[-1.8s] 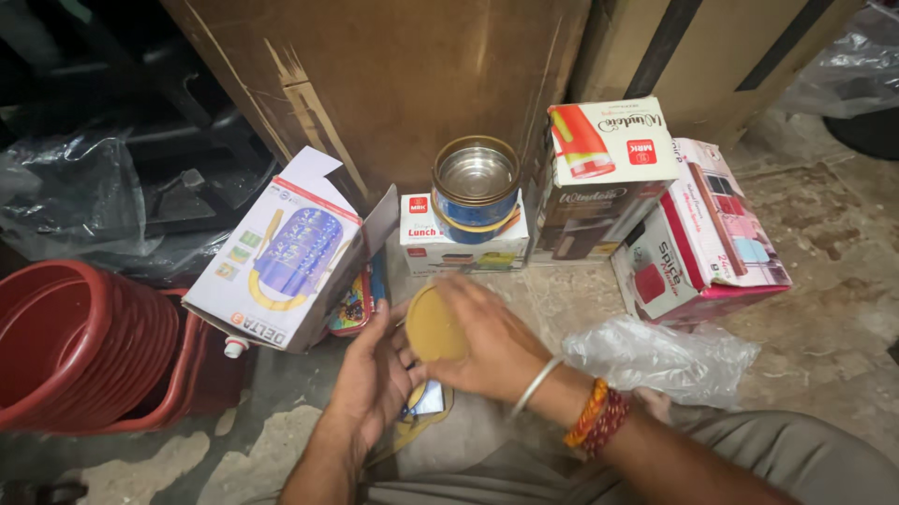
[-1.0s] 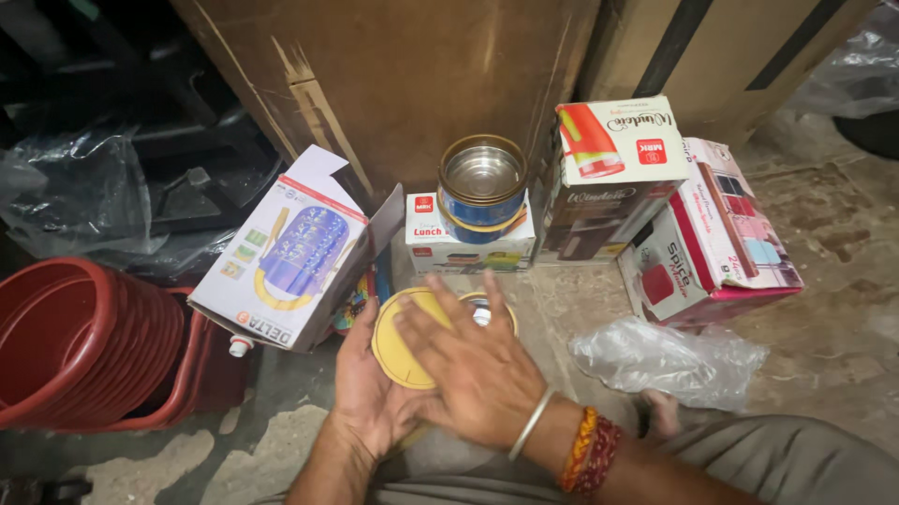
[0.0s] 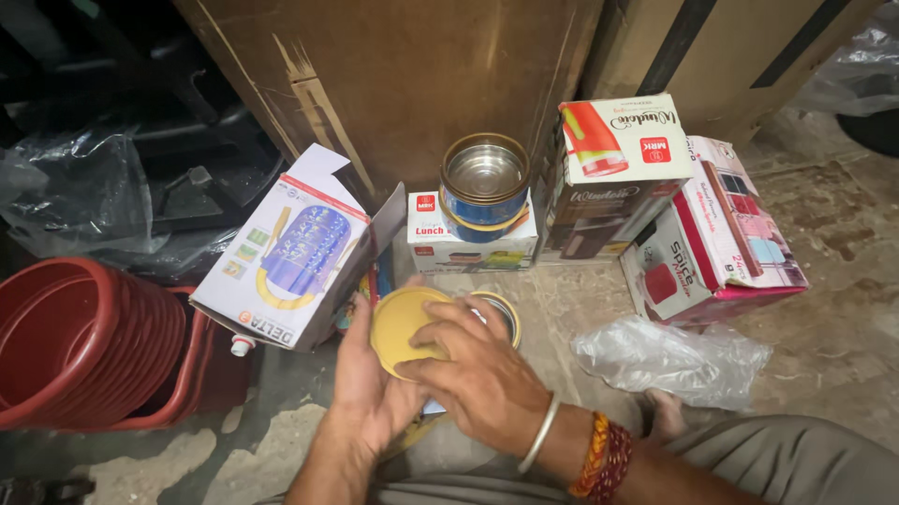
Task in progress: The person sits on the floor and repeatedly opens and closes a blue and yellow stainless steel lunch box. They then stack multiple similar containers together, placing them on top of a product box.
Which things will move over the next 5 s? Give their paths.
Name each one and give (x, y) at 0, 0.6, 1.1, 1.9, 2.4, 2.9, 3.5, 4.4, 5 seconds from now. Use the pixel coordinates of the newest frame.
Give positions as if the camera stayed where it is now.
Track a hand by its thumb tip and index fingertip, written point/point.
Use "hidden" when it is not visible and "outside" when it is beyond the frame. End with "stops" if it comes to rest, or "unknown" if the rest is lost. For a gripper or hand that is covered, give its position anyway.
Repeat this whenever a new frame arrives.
round yellow plastic lid: (413, 332) (419, 327) (429, 341) (411, 332) (416, 338) (397, 334) (420, 344) (433, 327) (421, 314)
left hand: (358, 300)/(424, 284) (369, 297)/(428, 282) (380, 293)/(456, 302) (352, 287)/(436, 295) (364, 290)/(452, 295) (342, 296)/(422, 288) (381, 299)/(452, 305) (362, 294)/(441, 293) (366, 292)/(451, 293)
right hand: (424, 395)/(402, 368) (420, 388)/(431, 372) (417, 384)/(421, 308) (399, 431)/(383, 349) (402, 410)/(392, 345) (409, 428)/(425, 358) (412, 394)/(419, 310) (442, 322)/(442, 301) (387, 449)/(387, 336)

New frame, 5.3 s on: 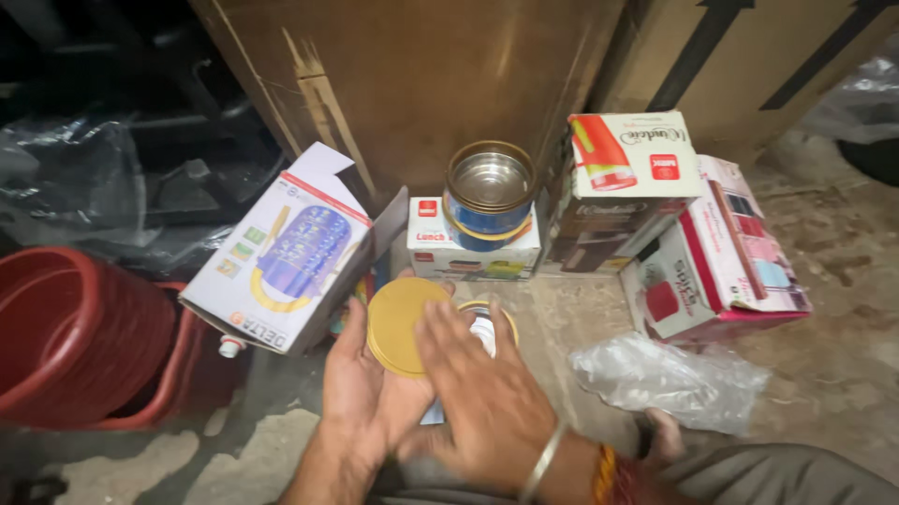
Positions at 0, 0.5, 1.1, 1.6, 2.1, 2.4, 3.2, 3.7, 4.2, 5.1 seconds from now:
round yellow plastic lid: (409, 325) (419, 328) (435, 336) (437, 343) (439, 348) (433, 342) (454, 333) (458, 345) (444, 338) (510, 170)
left hand: (352, 298)/(416, 273) (368, 298)/(429, 277) (380, 297)/(449, 286) (387, 305)/(456, 293) (393, 308)/(457, 295) (386, 303)/(446, 286) (420, 319)/(437, 327) (433, 314)/(446, 330) (422, 313)/(426, 308) (400, 300)/(415, 302)
right hand: (399, 452)/(425, 325) (405, 445)/(428, 322) (447, 353)/(462, 283) (453, 340)/(464, 294) (459, 338)/(467, 296) (441, 368)/(456, 299) (476, 303)/(471, 308) (480, 307)/(480, 302) (478, 327)/(474, 325) (539, 210)/(525, 197)

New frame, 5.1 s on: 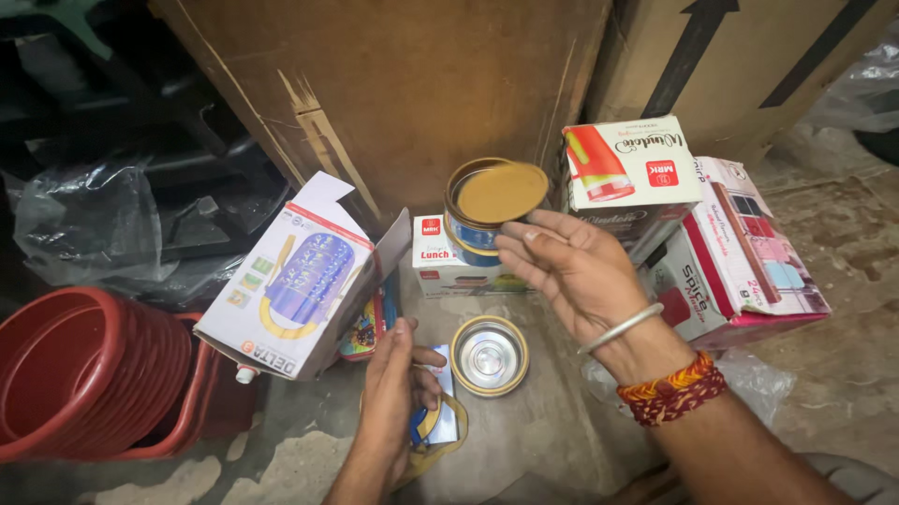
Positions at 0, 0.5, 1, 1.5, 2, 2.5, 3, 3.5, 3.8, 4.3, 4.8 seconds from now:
blue steel-lined container with yellow rim: (489, 355) (489, 355) (477, 340) (428, 377) (423, 372) (408, 364) (431, 406) (414, 372) (425, 399) (405, 412) (432, 415)
left hand: (401, 327)/(418, 326) (393, 324)/(414, 326) (404, 326)/(422, 325) (381, 334)/(450, 335) (374, 341)/(437, 335) (372, 330)/(438, 320) (398, 330)/(437, 332) (389, 336)/(436, 335) (424, 343)/(457, 370) (406, 341)/(433, 380) (406, 343)/(436, 377)
right hand: (531, 232)/(518, 218) (492, 338)/(489, 313) (487, 378)/(493, 366) (423, 421)/(412, 364) (438, 416)/(431, 382) (440, 408)/(443, 373) (496, 306)/(473, 319) (408, 432)/(400, 372) (479, 321)/(462, 330) (459, 364)/(450, 327) (439, 402)/(445, 341)

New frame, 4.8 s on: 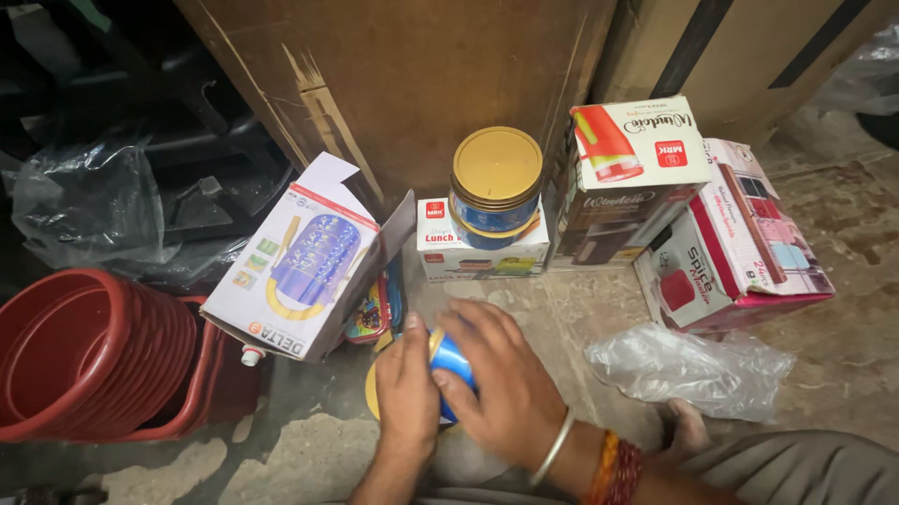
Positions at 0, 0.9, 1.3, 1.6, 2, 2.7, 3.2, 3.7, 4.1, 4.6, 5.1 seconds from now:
blue steel-lined container with yellow rim: (452, 372) (462, 366) (447, 347) (443, 356) (454, 362) (452, 353) (451, 364) (456, 369) (444, 362) (458, 370) (463, 374)
left hand: (410, 321)/(440, 355) (416, 314)/(435, 366) (385, 310)/(431, 345) (376, 311)/(432, 325) (391, 314)/(435, 340) (384, 307)/(426, 353) (387, 313)/(448, 343) (393, 316)/(445, 348) (384, 316)/(434, 330) (394, 320)/(449, 352) (440, 328)/(458, 326)
right hand: (445, 378)/(451, 318) (491, 318)/(473, 309) (431, 383)/(448, 300) (447, 415)/(429, 339) (465, 344)/(461, 304) (445, 365)/(464, 301) (473, 334)/(464, 310) (445, 382)/(451, 317) (437, 409)/(427, 337) (478, 317)/(465, 311) (465, 333)/(454, 308)

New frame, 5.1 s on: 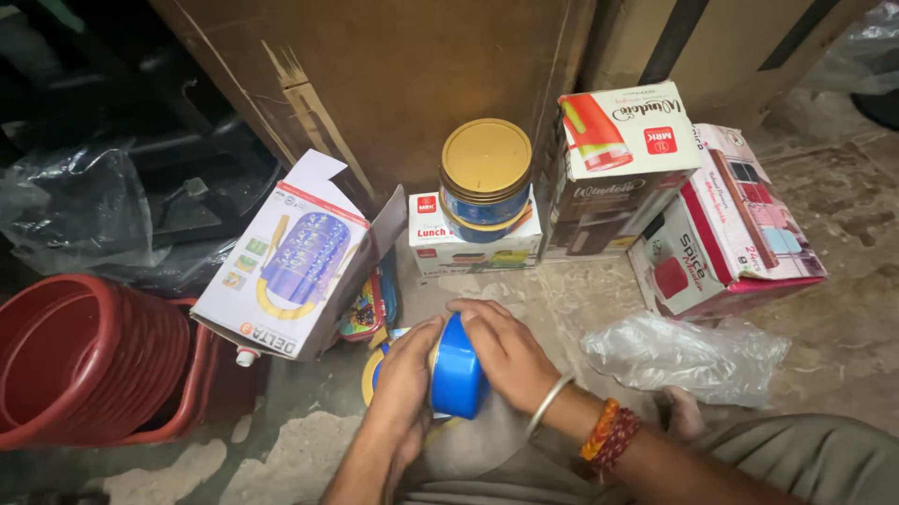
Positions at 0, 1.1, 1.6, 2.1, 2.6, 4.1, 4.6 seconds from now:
blue steel-lined container with yellow rim: (455, 366) (436, 359) (442, 353) (445, 355) (456, 353) (432, 353) (432, 356)
left hand: (431, 321)/(450, 318) (385, 303)/(428, 316) (394, 305)/(418, 353) (382, 300)/(434, 317) (397, 304)/(428, 356) (347, 309)/(410, 306) (346, 311)/(412, 311)
right hand: (456, 325)/(445, 301) (432, 397)/(425, 333) (450, 343)/(458, 295) (445, 406)/(424, 332) (495, 301)/(468, 298) (432, 392)/(446, 284) (435, 383)/(441, 291)

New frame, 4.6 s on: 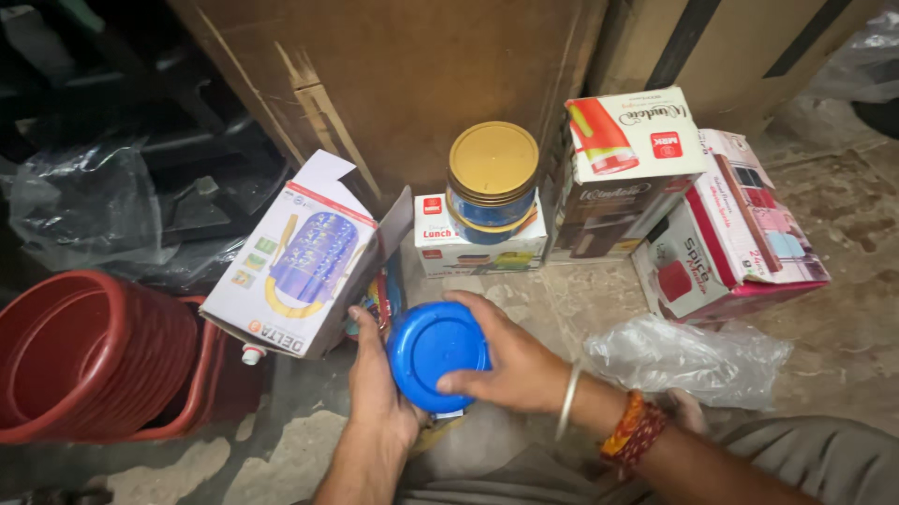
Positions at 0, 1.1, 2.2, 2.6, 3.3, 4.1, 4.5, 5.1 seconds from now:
blue steel-lined container with yellow rim: (438, 356) (447, 353) (467, 329) (438, 313) (446, 305) (441, 320) (443, 314) (456, 307)
left hand: (354, 311)/(419, 311) (362, 307)/(434, 313) (388, 297)/(416, 276) (358, 295)/(435, 287) (441, 315)/(450, 285) (380, 295)/(448, 284) (403, 304)/(440, 287) (404, 302)/(430, 271)
right hand: (442, 383)/(448, 292) (452, 358)/(463, 298) (512, 263)/(485, 300) (510, 274)/(501, 264) (459, 326)/(443, 304) (467, 354)/(457, 351) (475, 346)/(469, 343) (487, 310)/(483, 321)

